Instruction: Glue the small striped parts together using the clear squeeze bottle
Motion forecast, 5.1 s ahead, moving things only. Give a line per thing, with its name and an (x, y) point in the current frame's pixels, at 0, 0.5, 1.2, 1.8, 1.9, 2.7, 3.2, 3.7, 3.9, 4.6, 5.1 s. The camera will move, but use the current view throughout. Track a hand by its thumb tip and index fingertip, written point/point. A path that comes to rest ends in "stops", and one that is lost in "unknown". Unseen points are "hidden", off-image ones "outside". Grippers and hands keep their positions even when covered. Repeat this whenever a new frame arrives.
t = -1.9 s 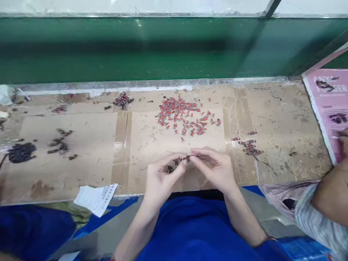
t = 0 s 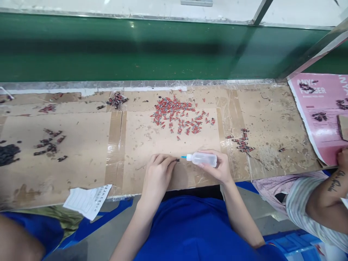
clear squeeze bottle with teal nozzle: (203, 159) (199, 157) (201, 156) (201, 156) (200, 155) (191, 161) stops
small dark striped part: (177, 159) (177, 159) (178, 159) (178, 159) (176, 159) (165, 151) (165, 149) (169, 153) (169, 153) (190, 155) (228, 135)
small red striped part: hidden hidden hidden hidden hidden (179, 137) (173, 139) (171, 152) (172, 152) (193, 154) hidden
left hand: (174, 160)/(177, 161) (174, 159)/(176, 160) (175, 158)/(177, 160) (174, 159)/(177, 161) (172, 158)/(175, 160) (160, 153)/(164, 152) (161, 152)/(164, 149) (164, 154)/(170, 153) (165, 154)/(169, 154) (191, 157)/(193, 153) (162, 163)/(159, 166)
right hand: (197, 164)/(197, 155) (193, 155)/(194, 157) (194, 154)/(194, 157) (194, 155)/(194, 155) (192, 157)/(192, 150) (180, 137)/(180, 139) (176, 140)/(175, 143) (173, 153)/(172, 155) (173, 154)/(172, 157) (196, 155)/(194, 158) (201, 156)/(203, 147)

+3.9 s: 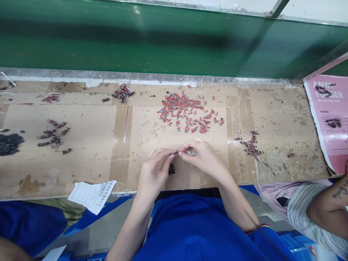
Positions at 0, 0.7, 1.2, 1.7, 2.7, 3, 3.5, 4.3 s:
clear squeeze bottle with teal nozzle: (197, 162) (197, 162) (197, 162) (209, 157) (208, 148) (208, 149) (208, 148) (220, 154)
small dark striped part: (176, 153) (197, 156) (237, 137) (237, 137) (237, 137) (237, 137) (237, 137) hidden
small red striped part: (178, 152) (202, 156) hidden hidden hidden hidden hidden hidden
small dark striped part: hidden hidden hidden (170, 151) (185, 152) (186, 151) (185, 151) (169, 149)
left hand: (172, 154)/(176, 154) (200, 160)/(201, 155) (168, 162)/(164, 165) (171, 153)/(172, 153) (182, 153)/(183, 150) (182, 154)/(183, 152) (182, 154)/(184, 152) (165, 150)/(170, 148)
right hand: (180, 154)/(179, 157) (204, 157)/(202, 161) (208, 158)/(211, 148) (204, 160)/(206, 153) (204, 146)/(205, 151) (205, 146)/(205, 150) (204, 147)/(204, 151) (196, 137)/(197, 134)

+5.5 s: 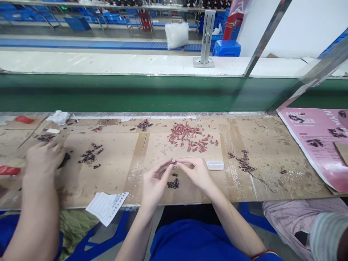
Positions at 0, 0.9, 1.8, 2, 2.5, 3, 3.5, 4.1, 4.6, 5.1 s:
clear squeeze bottle with teal nozzle: (214, 165) (214, 165) (201, 164) (198, 161) (195, 161) (195, 159) (197, 158) (198, 161) stops
small dark striped part: (173, 162) (223, 157) hidden hidden hidden hidden hidden hidden hidden hidden
small red striped part: (176, 162) (225, 157) hidden hidden hidden hidden hidden hidden hidden hidden
small dark striped part: hidden hidden (179, 168) (179, 167) (179, 167) (179, 168) (179, 168) (172, 166) (176, 164) (180, 166)
small red striped part: hidden hidden hidden hidden hidden hidden hidden hidden (185, 145) (183, 165)
left hand: (174, 165)/(173, 160) (197, 166)/(196, 152) (176, 167)/(181, 164) (178, 170)/(180, 168) (177, 169)/(178, 167) (177, 169)/(177, 168) (177, 169)/(178, 168) (169, 166)/(172, 168) (173, 166)/(175, 165) (179, 167)/(181, 167)
right hand: (177, 163)/(172, 163) (225, 159)/(223, 157) (199, 165)/(200, 164) (195, 162)/(195, 166) (192, 163)/(191, 165) (193, 163)/(192, 166) (195, 162)/(194, 164) (189, 152)/(187, 154) (186, 149)/(184, 150) (187, 161)/(182, 169)

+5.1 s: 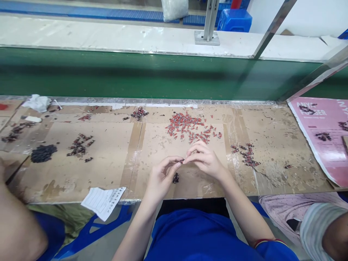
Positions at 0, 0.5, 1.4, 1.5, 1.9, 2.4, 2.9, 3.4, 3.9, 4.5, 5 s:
clear squeeze bottle with teal nozzle: (202, 160) (202, 160) (202, 160) (202, 160) (202, 160) (214, 159) (206, 155) (198, 156) (199, 155) (198, 156) (203, 157)
small dark striped part: (181, 161) (184, 168) (191, 165) (194, 164) (242, 147) hidden hidden hidden hidden hidden hidden
small red striped part: (184, 160) (186, 168) (194, 164) (197, 163) (245, 149) hidden hidden hidden hidden hidden hidden
left hand: (180, 163)/(182, 161) (185, 168)/(184, 167) (193, 167)/(194, 165) (196, 167)/(197, 163) (174, 167)/(173, 165) (177, 165)/(179, 169) (176, 165)/(179, 164) (177, 165)/(181, 166) (177, 165)/(180, 167) (177, 165)/(180, 167) (169, 163)/(172, 164)
right hand: (188, 157)/(183, 165) (191, 163)/(184, 169) (194, 167)/(193, 163) (199, 165)/(197, 163) (242, 151)/(240, 147) (205, 166)/(207, 159) (199, 157)/(199, 161) (192, 160)/(192, 165) (194, 160)/(194, 165) (193, 161)/(194, 166) (198, 163)/(206, 153)

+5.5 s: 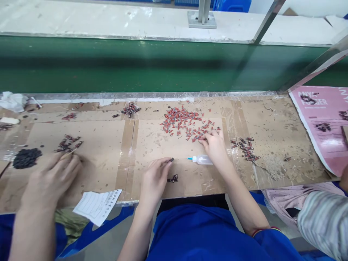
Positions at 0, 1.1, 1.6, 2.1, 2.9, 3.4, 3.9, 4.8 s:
clear squeeze bottle with teal nozzle: (204, 159) (204, 159) (204, 159) (204, 159) (204, 159) (205, 159) (216, 156) (194, 156)
small dark striped part: (172, 159) (182, 167) (185, 167) (187, 167) (196, 163) hidden hidden hidden
small red striped part: (200, 138) (185, 167) (188, 168) (190, 167) (199, 163) hidden hidden hidden
left hand: (169, 164)/(170, 161) (178, 169)/(180, 165) (188, 169)/(187, 167) (189, 169)/(188, 167) (190, 167)/(187, 158) (164, 173)/(167, 172) (172, 160)/(179, 161) (173, 162)/(172, 158)
right hand: (198, 137)/(199, 141) (189, 167)/(184, 172) (190, 169)/(186, 173) (191, 170)/(188, 168) (204, 162)/(202, 160) (200, 164)/(200, 154) (208, 157)/(210, 153) (190, 155)/(191, 161)

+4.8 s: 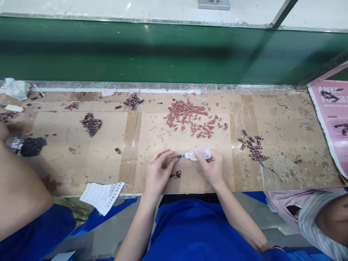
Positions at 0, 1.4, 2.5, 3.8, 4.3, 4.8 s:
clear squeeze bottle with teal nozzle: (200, 154) (205, 154) (210, 157) stops
small dark striped part: (179, 156) (171, 154) (176, 154) (177, 158) (194, 156) hidden
small red striped part: hidden hidden (178, 152) (181, 156) (197, 155) hidden
left hand: (176, 158)/(175, 154) (169, 155)/(170, 152) (179, 157)/(171, 151) (180, 159)/(173, 154) (195, 161)/(185, 152) (125, 151)/(118, 149)
right hand: (195, 152)/(196, 158) (200, 152)/(209, 138) (179, 149)/(180, 151) (182, 157)/(183, 158) (200, 155)/(195, 152) (218, 152)/(221, 139)

